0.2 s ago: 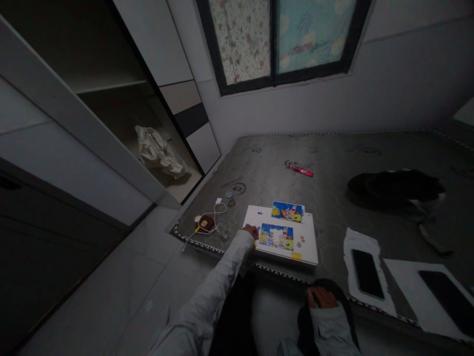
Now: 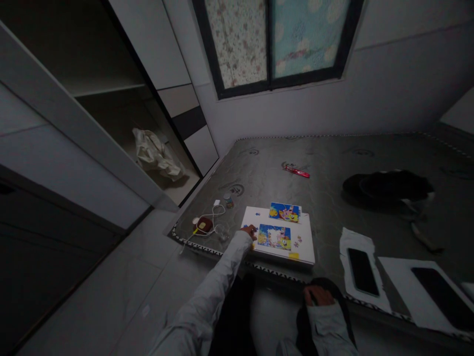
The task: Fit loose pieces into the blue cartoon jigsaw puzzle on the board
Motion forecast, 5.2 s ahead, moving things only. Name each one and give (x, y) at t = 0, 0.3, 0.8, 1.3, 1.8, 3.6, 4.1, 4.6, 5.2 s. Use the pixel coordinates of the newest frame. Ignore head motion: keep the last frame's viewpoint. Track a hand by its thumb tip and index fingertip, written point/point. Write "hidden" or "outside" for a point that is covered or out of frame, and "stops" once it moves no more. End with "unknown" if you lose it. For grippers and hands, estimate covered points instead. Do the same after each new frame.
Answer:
small pale jigsaw piece: hidden hidden hidden (269, 244) (281, 269) (285, 254) (272, 235) (273, 235) hidden
left hand: (254, 240)/(255, 233) (253, 240)/(255, 235) (254, 239)/(255, 236) (268, 245)/(266, 241) (273, 269)/(272, 264) (263, 261)/(268, 257) (266, 248)/(272, 238) stops
right hand: (307, 290)/(304, 292) (307, 290)/(306, 292) (306, 289)/(304, 288) (303, 286)/(302, 288) (285, 272)/(285, 261) (284, 254)/(286, 252) (274, 233)/(276, 235) (272, 230)/(276, 229) (280, 233)/(281, 233)

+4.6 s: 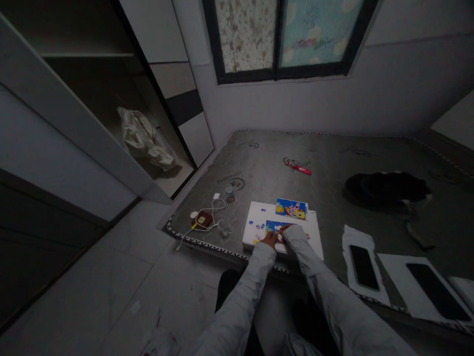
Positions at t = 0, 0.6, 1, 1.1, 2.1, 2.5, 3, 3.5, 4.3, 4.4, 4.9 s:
left hand: (274, 246)/(278, 235) (273, 248)/(278, 235) (273, 251)/(278, 234) (273, 249)/(277, 234) (264, 257)/(268, 241) (264, 260)/(267, 242) (249, 238)/(249, 235) (257, 238)/(254, 235) (254, 237)/(255, 232) (249, 234)/(251, 231) (234, 270)/(236, 279)
right hand: (278, 227)/(282, 226) (285, 230)/(286, 230) (294, 247)/(290, 241) (294, 248)/(290, 242) (321, 269)/(316, 267) stops

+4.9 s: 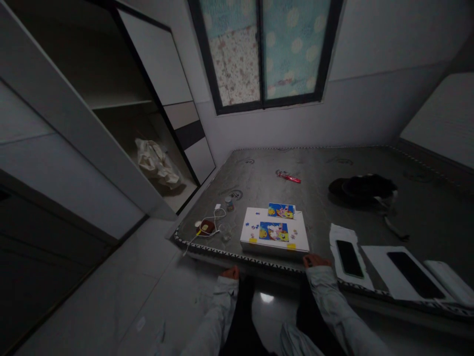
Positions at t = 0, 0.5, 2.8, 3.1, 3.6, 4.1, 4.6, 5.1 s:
small blue jigsaw piece: (247, 223) (247, 223) (247, 223) (247, 223) (247, 223) (248, 224) (253, 226) (261, 230)
left hand: (235, 269)/(237, 278) (230, 268)/(232, 276) (233, 267)/(236, 275) (239, 249)/(240, 254) (244, 228)/(245, 227) (247, 227)/(246, 224) (250, 226)/(251, 225) (260, 231)/(260, 231)
right hand: (306, 260)/(304, 261) (305, 246)/(305, 245) (308, 250)/(310, 250) (303, 249)/(303, 251) (302, 249)/(303, 252) (303, 251)/(303, 252) (303, 250)/(304, 254) (279, 239)/(278, 239)

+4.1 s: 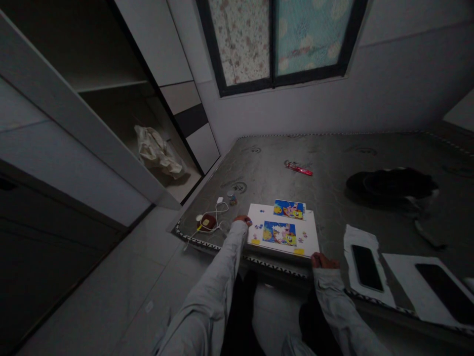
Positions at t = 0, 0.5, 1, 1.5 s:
small blue jigsaw piece: (251, 222) (257, 227) (265, 239) (275, 265)
left hand: (250, 225)/(250, 222) (253, 226)/(254, 224) (264, 239)/(264, 237) (272, 266)/(273, 256)
right hand: (313, 257)/(312, 257) (314, 257)/(314, 260) (286, 249)/(285, 247) (277, 268)/(277, 263)

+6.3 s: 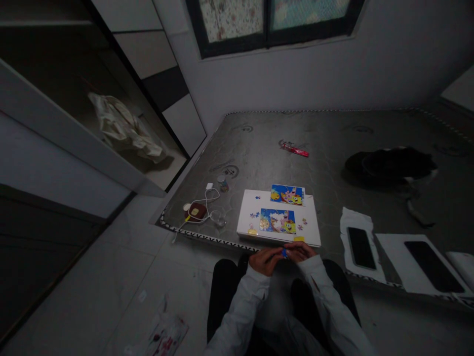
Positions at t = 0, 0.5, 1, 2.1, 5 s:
small blue jigsaw piece: (284, 253) (283, 253) (279, 243) (272, 216) hidden
left hand: (280, 254)/(282, 251) (282, 256)/(279, 255) (275, 247)/(275, 244) (268, 232)/(271, 222) (269, 232)/(270, 221)

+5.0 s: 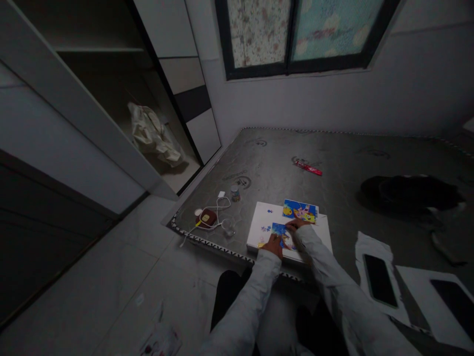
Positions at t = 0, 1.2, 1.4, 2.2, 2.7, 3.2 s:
small blue jigsaw piece: (270, 211) (270, 211) (270, 211) (270, 214) (274, 243) outside
left hand: (280, 248)/(281, 236) (285, 246)/(281, 229) (267, 223)/(266, 218) (271, 218)/(268, 214) (277, 247)/(278, 239) outside/(307, 353)
right hand: (284, 219)/(286, 222) (327, 284)/(320, 284) (326, 282)/(322, 285) (326, 281)/(322, 286) (323, 299)/(317, 297) outside

